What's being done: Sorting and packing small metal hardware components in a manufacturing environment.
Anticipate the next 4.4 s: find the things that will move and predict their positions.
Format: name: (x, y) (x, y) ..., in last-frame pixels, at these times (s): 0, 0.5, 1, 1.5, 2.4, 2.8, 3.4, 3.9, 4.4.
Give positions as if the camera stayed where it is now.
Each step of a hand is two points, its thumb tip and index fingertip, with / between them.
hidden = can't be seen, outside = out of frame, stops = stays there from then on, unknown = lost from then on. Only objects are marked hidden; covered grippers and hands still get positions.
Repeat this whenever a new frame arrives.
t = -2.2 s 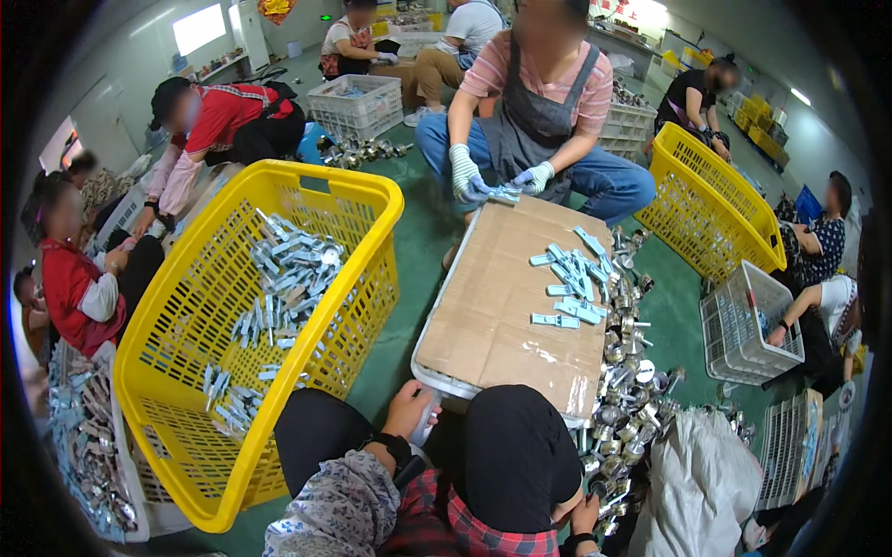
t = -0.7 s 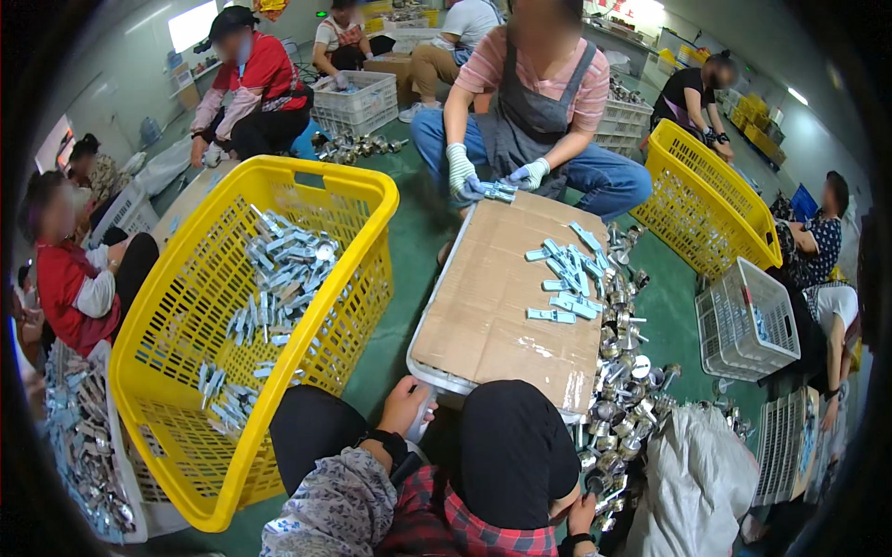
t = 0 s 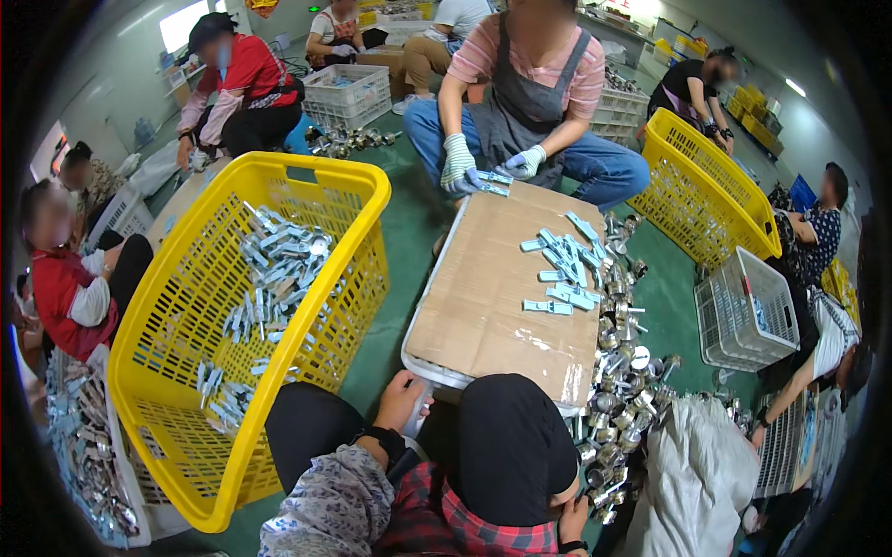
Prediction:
yellow utility knife: hidden hidden hidden hidden (596, 503) (591, 498) (578, 507) hidden hidden
right hand: (573, 499)/(576, 501) (575, 498)/(578, 502) (572, 501)/(575, 502) (574, 498)/(576, 500) (581, 510)/(594, 501) (578, 501)/(589, 499) (571, 511)/(578, 497) (583, 518)/(573, 500) (554, 537)/(553, 517)

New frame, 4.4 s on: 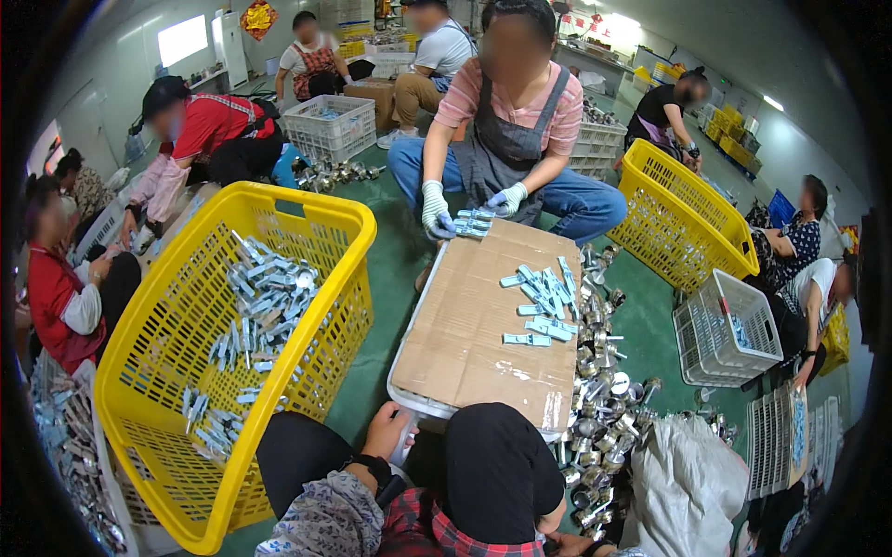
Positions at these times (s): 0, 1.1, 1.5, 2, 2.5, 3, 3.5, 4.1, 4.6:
right hand: (543, 556)/(540, 538) (553, 531)/(550, 529) outside/(558, 540) (570, 520)/(571, 515) (564, 517)/(555, 531) (568, 505)/(571, 499) (565, 521)/(570, 512) (570, 516)/(574, 515) (568, 513)/(573, 512)

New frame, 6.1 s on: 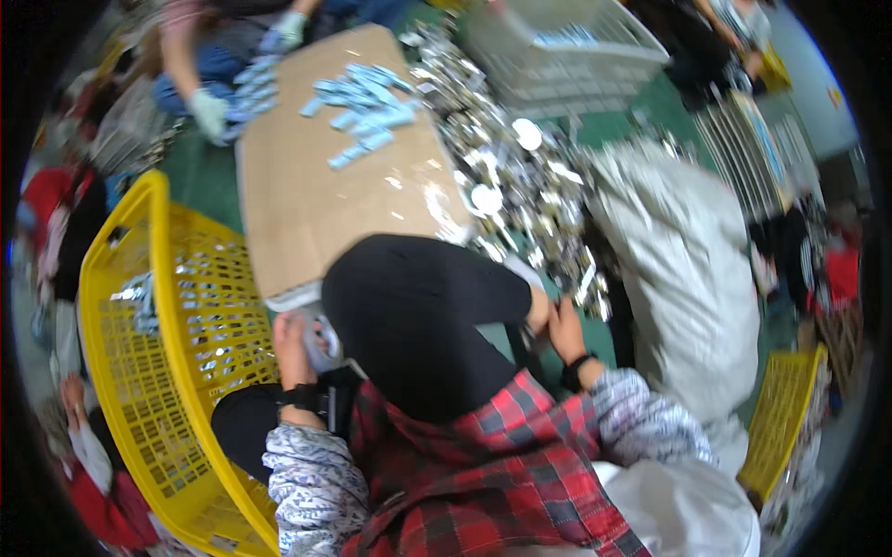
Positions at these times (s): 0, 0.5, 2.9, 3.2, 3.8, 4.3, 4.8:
yellow utility knife: (556, 306) (571, 314) hidden hidden (434, 244) (402, 222) (392, 208)
left hand: (298, 317)/(298, 312) (280, 317)/(286, 308) (317, 306)/(320, 300) (314, 313)/(312, 304) (315, 320)/(314, 309) stops
right hand: (552, 305)/(555, 306) (561, 314)/(560, 311) (559, 304)/(558, 310) (598, 258)/(594, 268) (402, 207)/(413, 216) (402, 243)/(378, 212) (391, 232)/(376, 206)

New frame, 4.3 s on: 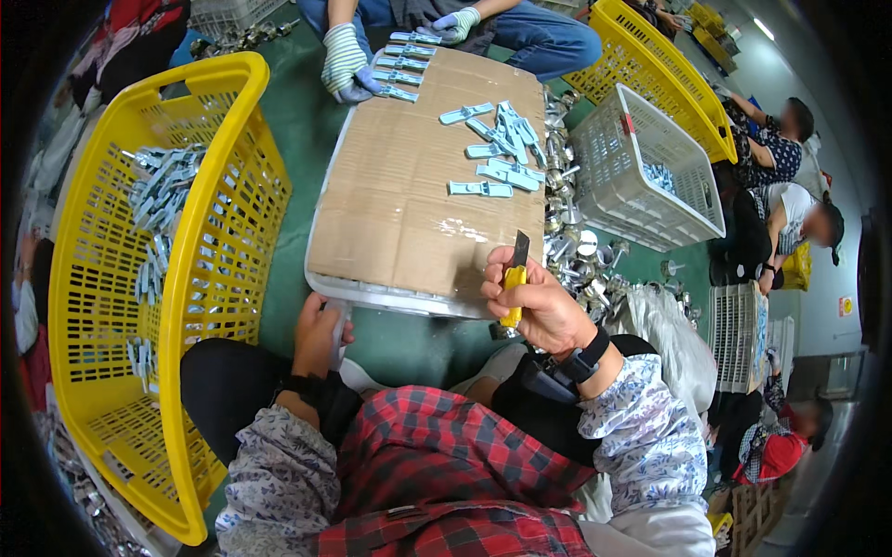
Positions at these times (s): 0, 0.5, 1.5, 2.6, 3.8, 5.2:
yellow utility knife: (514, 285) (511, 267) hidden hidden hidden hidden
right hand: (505, 303)/(496, 262) (496, 286)/(496, 256) (462, 352)/(463, 350) (467, 324)/(466, 325) (468, 323)/(469, 326) (512, 294)/(506, 284)

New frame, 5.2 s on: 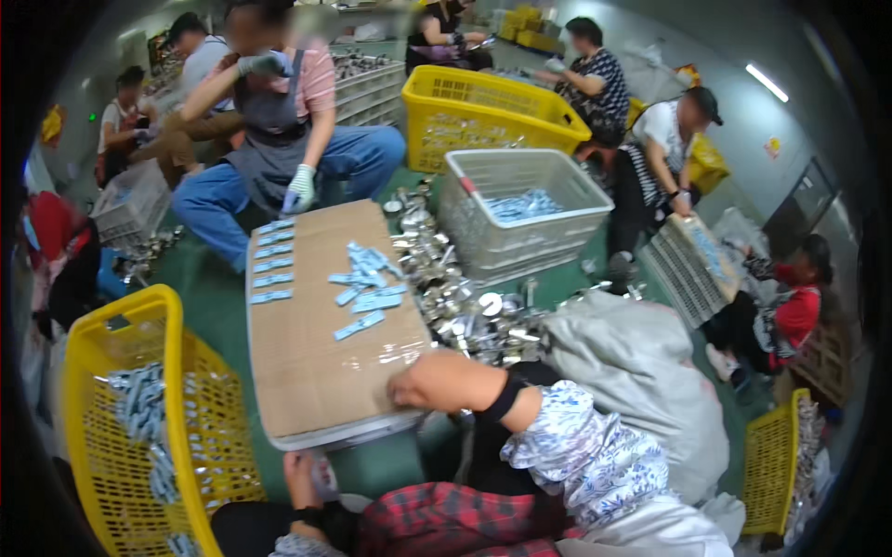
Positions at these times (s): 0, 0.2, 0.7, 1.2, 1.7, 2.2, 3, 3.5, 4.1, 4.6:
yellow utility knife: hidden (555, 306) (532, 451) (532, 459) hidden hidden hidden hidden hidden hidden
right hand: (418, 395)/(413, 389) (515, 320)/(512, 319) (523, 452)/(522, 457) (523, 459)/(530, 459) (524, 481)/(518, 474) (520, 458)/(527, 458) (534, 475)/(528, 465) (528, 453)/(530, 450) (529, 448)/(532, 449) (526, 460)/(529, 457)

